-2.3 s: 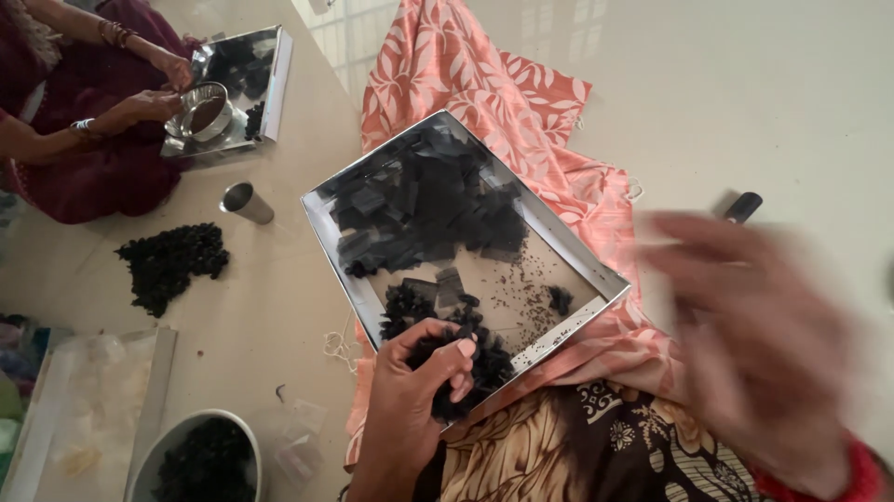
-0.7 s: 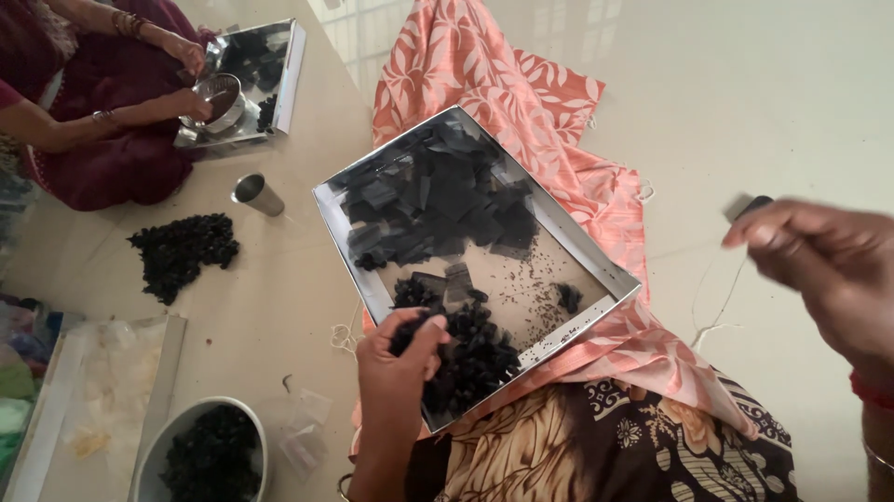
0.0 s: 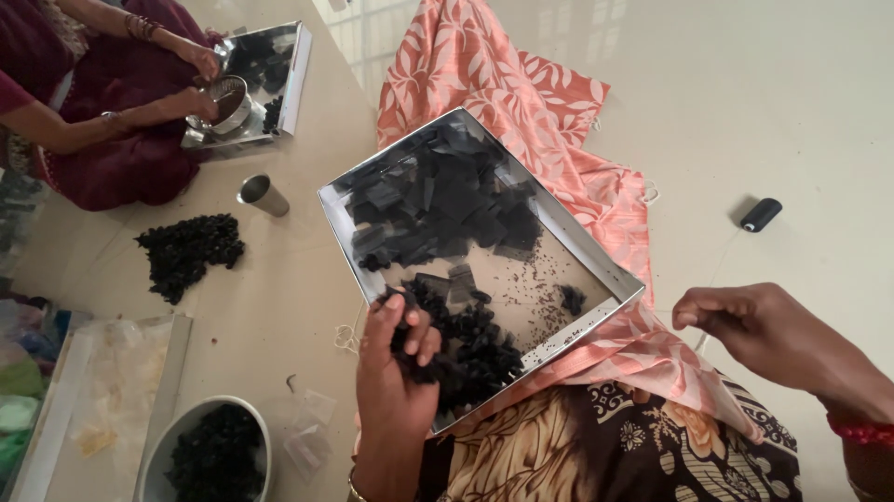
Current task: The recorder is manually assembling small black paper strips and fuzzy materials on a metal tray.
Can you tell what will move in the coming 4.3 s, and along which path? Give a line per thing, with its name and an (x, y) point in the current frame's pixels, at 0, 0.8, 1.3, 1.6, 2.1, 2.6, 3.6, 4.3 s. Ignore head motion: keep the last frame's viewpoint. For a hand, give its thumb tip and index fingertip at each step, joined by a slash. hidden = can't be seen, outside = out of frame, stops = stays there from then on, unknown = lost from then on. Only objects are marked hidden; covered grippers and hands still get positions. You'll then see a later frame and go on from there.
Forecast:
black fuzzy garland: (409, 340) (417, 365) (458, 358) (460, 362) (476, 361) (467, 349) (483, 377) (448, 375)
thin black thread: (698, 307) (694, 302) (589, 323) (507, 339) (520, 343) (528, 348) (500, 329) (691, 280)
left hand: (393, 306)/(392, 308) (424, 331)/(429, 329) (480, 331)/(472, 331) (482, 335)/(477, 330) (494, 337)/(497, 329) (494, 327)/(496, 324) (496, 338)/(502, 336) (466, 355)/(478, 352)
right hand: (689, 317)/(685, 321) (707, 306)/(695, 307) (568, 341)/(537, 271) (511, 342)/(504, 347) (525, 369)/(502, 363) (551, 350)/(534, 352) (526, 366)/(480, 306) (737, 303)/(710, 307)

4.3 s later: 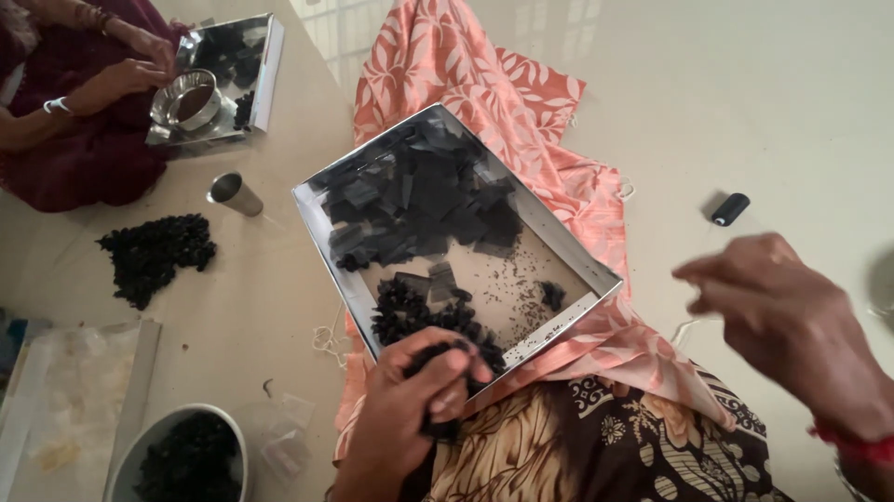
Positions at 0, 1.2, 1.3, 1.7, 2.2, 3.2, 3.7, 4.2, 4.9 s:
black fuzzy garland: (437, 376) (474, 381) (475, 382) (427, 363) (480, 361) (469, 350) (472, 353) (468, 354) (455, 346)
thin black thread: (679, 279) (500, 337) (500, 349) (677, 288) (577, 268) (506, 302) (501, 316) (491, 320) (533, 317)
left hand: (455, 356)/(468, 353) (472, 333)/(478, 334) (480, 341)/(488, 337) (460, 353)/(455, 348) (511, 361)/(517, 360) (492, 320)/(501, 324) (495, 323)/(501, 318) (486, 322)/(495, 324) (485, 334)/(487, 331)
right hand: (724, 301)/(697, 306) (536, 369)/(494, 322) (544, 383)/(492, 360) (732, 335)/(717, 321) (595, 295)/(573, 271) (517, 304)/(508, 298) (512, 313)/(499, 317) (511, 339)/(490, 315) (548, 321)/(528, 315)

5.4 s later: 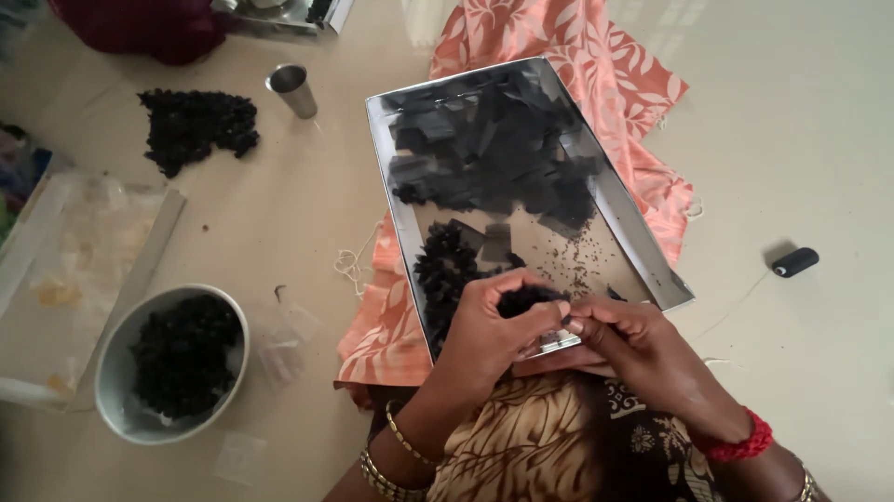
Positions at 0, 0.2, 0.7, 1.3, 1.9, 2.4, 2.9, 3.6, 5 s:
black fuzzy garland: (525, 304) (532, 308) (534, 306) (525, 300) (480, 291) (433, 276) (470, 272) (489, 291) (507, 309)
black thread spool: (795, 262) (795, 262) (795, 262) (795, 262) (783, 270) (802, 273) (839, 278) stops
thin black thread: (570, 318) (579, 314) (590, 309) (572, 307) (811, 333) hidden hidden (523, 324) (585, 316)
left hand: (563, 306)/(560, 308) (568, 314)/(568, 311) (569, 312)/(566, 312) (555, 293)/(559, 289) (510, 284)/(511, 282) (436, 233)/(434, 230) (497, 258)/(497, 260) (513, 276)/(516, 273) (533, 288)/(534, 292)
right hand: (576, 325)/(550, 333) (587, 316)/(571, 327) (606, 309)/(592, 321) (592, 322)/(576, 315) (841, 334)/(817, 342) unknown

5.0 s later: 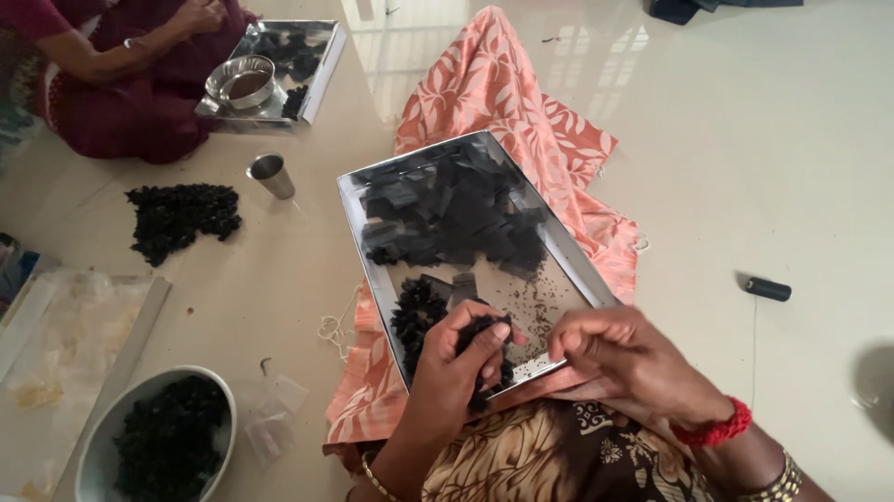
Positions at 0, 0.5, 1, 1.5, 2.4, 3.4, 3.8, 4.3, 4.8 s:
black fuzzy garland: (481, 346) (485, 340) (495, 358) (487, 376) (447, 366) (483, 364) (488, 373) (483, 374) (444, 367)
thin black thread: (553, 346) (538, 364) (544, 341) (503, 324) (599, 330) (521, 355) (534, 320) (515, 357) (679, 314)
left hand: (501, 324)/(503, 327) (509, 323)/(515, 324) (517, 342)/(520, 345) (504, 340)/(509, 339) (458, 330)/(466, 328) (502, 339)/(498, 336) (510, 354)/(513, 353) (493, 346)/(504, 340) (467, 346)/(469, 345)
right hand: (572, 340)/(562, 358) (563, 360)/(543, 366) (565, 332)/(552, 341) (523, 385)/(493, 314) (612, 342)/(595, 348) (528, 382)/(501, 349) (565, 323)/(549, 277) (547, 388)/(496, 356) (722, 349)/(711, 345)

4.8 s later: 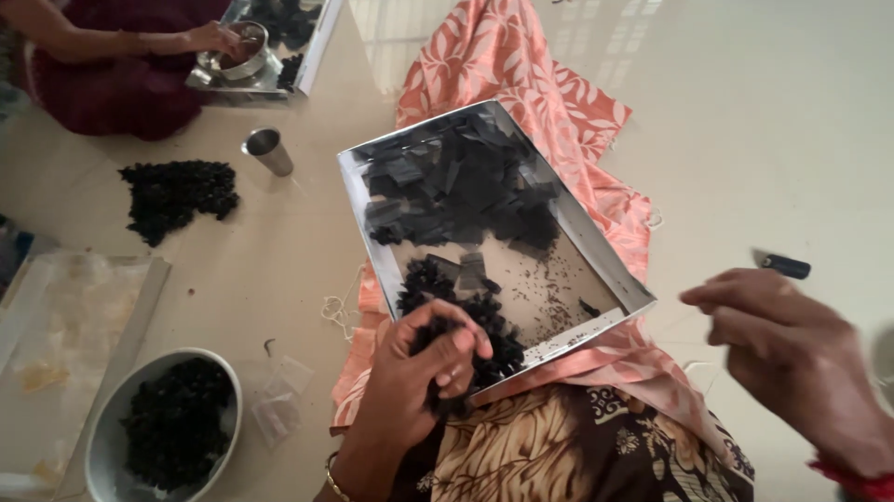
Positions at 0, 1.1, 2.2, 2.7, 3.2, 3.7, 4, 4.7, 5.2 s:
black fuzzy garland: (441, 356) (488, 366) (483, 346) (479, 354) (449, 348) (407, 321) (449, 326) (456, 350) (459, 333)
thin black thread: (687, 300) (572, 299) (520, 322) (519, 344) (586, 321) (790, 362) (723, 355) (517, 335) (532, 412)
left hand: (465, 334)/(467, 333) (520, 367)/(524, 365) (514, 330)/(517, 321) (501, 330)/(501, 326) (465, 320)/(469, 314) (425, 294)/(430, 290) (477, 312)/(477, 309) (484, 334)/(485, 327) (488, 316)/(492, 310)
right hand: (732, 336)/(720, 333) (589, 312)/(585, 309) (532, 338)/(519, 326) (524, 355)/(509, 338) (605, 325)/(592, 330) (816, 352)/(805, 361) (795, 322)/(791, 301) (540, 326)/(529, 336) (549, 402)/(539, 405)

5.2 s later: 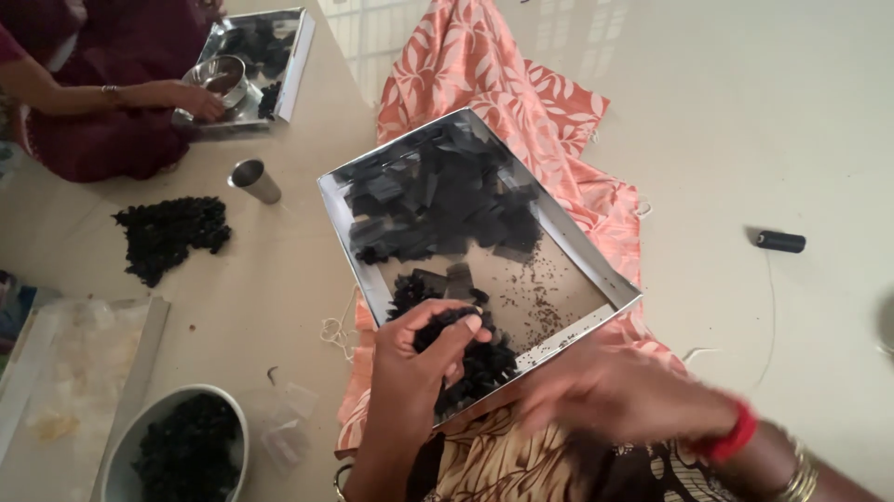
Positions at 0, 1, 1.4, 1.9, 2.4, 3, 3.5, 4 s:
black fuzzy garland: (446, 340) (482, 376) (474, 365) (479, 375) (466, 371) (480, 368) (473, 367) (438, 351)
thin black thread: (525, 416) (514, 300) (541, 301) (513, 343) (639, 283) (520, 312) (509, 339) (647, 307)
left hand: (474, 321)/(479, 314) (498, 349)/(507, 337) (492, 342)/(491, 334) (483, 332)/(494, 327) (490, 347)/(496, 344) (505, 351)/(506, 350) (485, 338)/(495, 333) (455, 327)/(462, 323)
right hand: (541, 404)/(532, 407) (529, 344)/(516, 319) (563, 325)/(548, 314) (542, 376)/(489, 343) (689, 316)/(635, 299) (553, 314)/(529, 280) (523, 378)/(485, 345) (699, 304)/(673, 307)

